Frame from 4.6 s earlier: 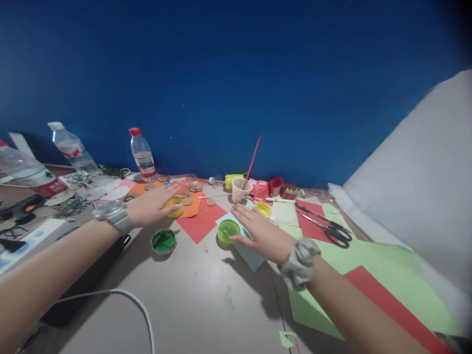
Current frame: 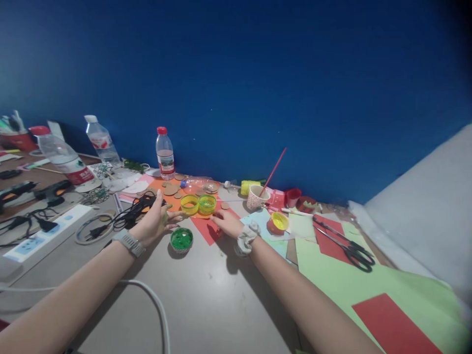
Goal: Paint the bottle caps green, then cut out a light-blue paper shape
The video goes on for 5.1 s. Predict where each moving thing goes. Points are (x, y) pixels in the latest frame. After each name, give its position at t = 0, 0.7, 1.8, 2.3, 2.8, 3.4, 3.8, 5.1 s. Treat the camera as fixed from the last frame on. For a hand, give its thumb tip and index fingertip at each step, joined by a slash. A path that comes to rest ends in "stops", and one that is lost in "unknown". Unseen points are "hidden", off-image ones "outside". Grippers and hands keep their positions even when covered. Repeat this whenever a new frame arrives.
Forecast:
small cup of green paint: (181, 239) (181, 239) (181, 239) (181, 239) (181, 239) (206, 230) (229, 190) (227, 191)
left hand: (161, 191)/(172, 204) (144, 194)/(174, 194) (265, 257)/(295, 262) (230, 282)/(232, 251) (169, 265)/(147, 223) (212, 235)/(199, 198) (235, 197)/(223, 167) (202, 234)/(208, 226)
right hand: (210, 217)/(209, 215) (238, 204)/(213, 206) (245, 275)/(241, 239) (290, 278)/(280, 259) (273, 245)/(273, 232) (306, 251)/(301, 240) (311, 252)/(307, 240) (277, 224)/(289, 200)

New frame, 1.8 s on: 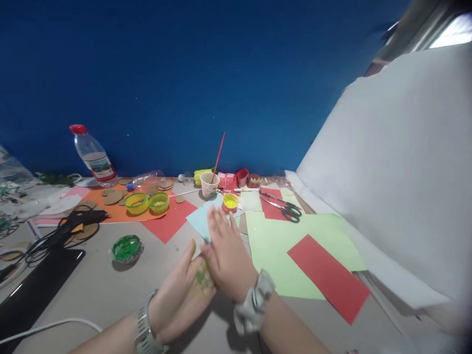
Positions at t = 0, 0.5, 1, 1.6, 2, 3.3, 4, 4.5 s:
small cup of green paint: (127, 250) (127, 250) (127, 250) (151, 231) (178, 185) stops
small red cup of yellow paint: (230, 203) (230, 203) (230, 203) (230, 203) (230, 203) (230, 199) (209, 197) (193, 195)
left hand: (204, 238)/(231, 234) (173, 274)/(175, 243) (109, 282)/(67, 245) (159, 234)/(136, 199) (185, 190)/(166, 162) (144, 236)/(149, 225) (174, 251)/(179, 233) (171, 248)/(172, 236)
right hand: (186, 261)/(175, 229) (234, 249)/(228, 236) (224, 225)/(226, 214) (249, 221)/(247, 214) (253, 222)/(250, 212) (228, 206)/(235, 181) unknown

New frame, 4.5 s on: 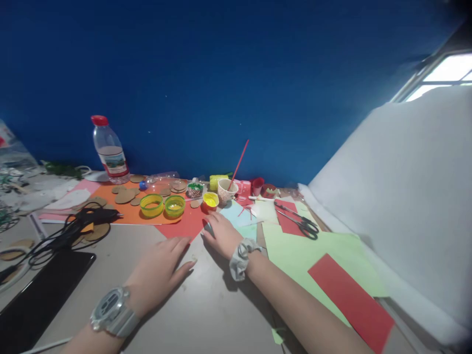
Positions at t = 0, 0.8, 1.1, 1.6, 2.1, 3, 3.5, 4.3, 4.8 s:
light-blue paper sheet: (237, 222) (243, 243) (244, 251) (268, 222) (263, 232) (213, 268) stops
black and clear pen: (288, 210) (288, 210) (288, 210) (288, 210) (288, 210) (288, 210) (289, 210) (223, 226) (225, 232)
left hand: (191, 259)/(190, 244) (187, 248)/(185, 239) (189, 246)/(190, 240) (188, 249)/(186, 245) (177, 256)/(163, 267) (206, 294)/(213, 259) (201, 297)/(206, 257) (240, 304)/(230, 266) (231, 281)/(233, 268)
right hand: (205, 233)/(203, 223) (263, 234)/(255, 235) (272, 242)/(271, 247) (294, 235)/(290, 232) (290, 243)/(283, 236) (310, 226)/(307, 225) (298, 209)/(299, 206) (199, 228)/(206, 235) (201, 237)/(209, 243)

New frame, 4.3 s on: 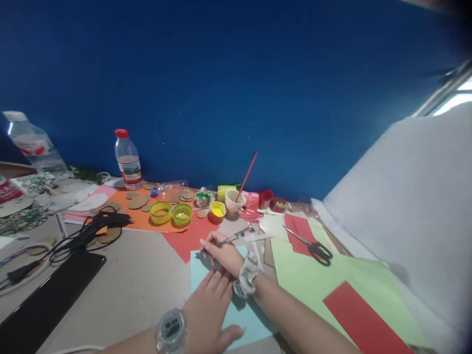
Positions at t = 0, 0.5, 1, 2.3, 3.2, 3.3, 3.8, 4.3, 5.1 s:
black and clear pen: (229, 239) (226, 241) (230, 241) (233, 235) (236, 236) (234, 234) (234, 234) (241, 244) (246, 244)
left hand: (243, 329)/(234, 284) (234, 301)/(238, 286) (234, 295)/(237, 285) (235, 302)/(238, 284) (245, 328)/(237, 285) (246, 328)/(237, 284) (245, 330)/(238, 284) (248, 332)/(238, 282) unknown
right hand: (204, 239)/(210, 248) (205, 249)/(213, 257) (206, 244)/(212, 253) (215, 241)/(219, 250) (215, 238)/(221, 247) (216, 240)/(221, 248) (215, 240)/(221, 248) (220, 246)/(228, 255) (224, 243)/(230, 252)

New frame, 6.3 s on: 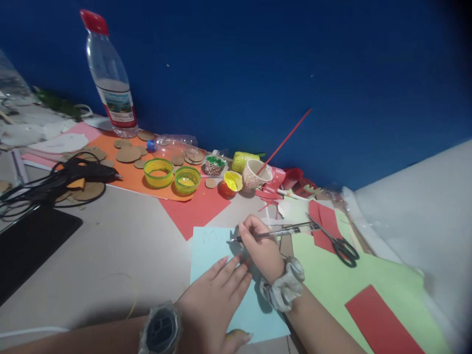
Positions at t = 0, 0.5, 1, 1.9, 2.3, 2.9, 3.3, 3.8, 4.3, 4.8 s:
black and clear pen: (273, 232) (252, 247) (272, 237) (253, 244) (280, 236) (276, 223) (320, 239) (327, 253) stops
black-handled scissors: (337, 245) (337, 245) (337, 245) (337, 245) (337, 245) (337, 245) (329, 243) (320, 241) (306, 237) (274, 236)
left hand: (255, 333)/(251, 276) (255, 339)/(251, 275) (254, 340)/(250, 277) (253, 340)/(255, 276) (251, 341)/(251, 282) (244, 338)/(253, 281) (241, 331)/(255, 279) (242, 334)/(257, 284) (219, 267)/(225, 232) (228, 244)/(221, 236)
right hand: (241, 222)/(247, 236) (215, 235)/(225, 245) (244, 226)/(249, 240) (216, 236)/(228, 247) (242, 228)/(249, 241) (248, 219)/(254, 235) (322, 234)/(322, 240) unknown

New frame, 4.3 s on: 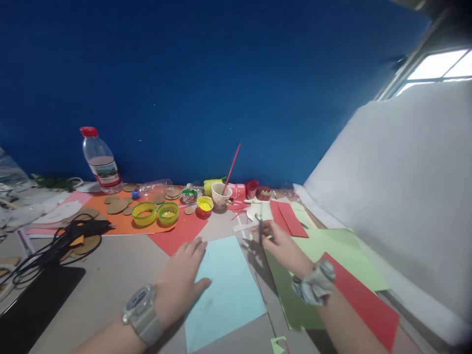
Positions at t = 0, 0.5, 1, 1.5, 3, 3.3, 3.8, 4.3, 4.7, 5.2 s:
light-blue paper sheet: (223, 286) (220, 275) (226, 249) (218, 240) hidden (187, 203) (207, 208) stops
black-handled scissors: (260, 230) (241, 237) (253, 225) (265, 221) (250, 230) (231, 240) (233, 254) stops
left hand: (206, 275)/(206, 247) (205, 252)/(200, 249) (210, 231)/(202, 223) (198, 224)/(198, 221) unknown
right hand: (260, 234)/(257, 230) (234, 243)/(239, 232) (246, 226)/(253, 225) (256, 221)/(255, 219) (237, 233)/(237, 238) (228, 246)/(224, 249) (226, 260)/(224, 262) (227, 261)/(231, 270) (225, 259)/(235, 268) (225, 258)/(233, 268)

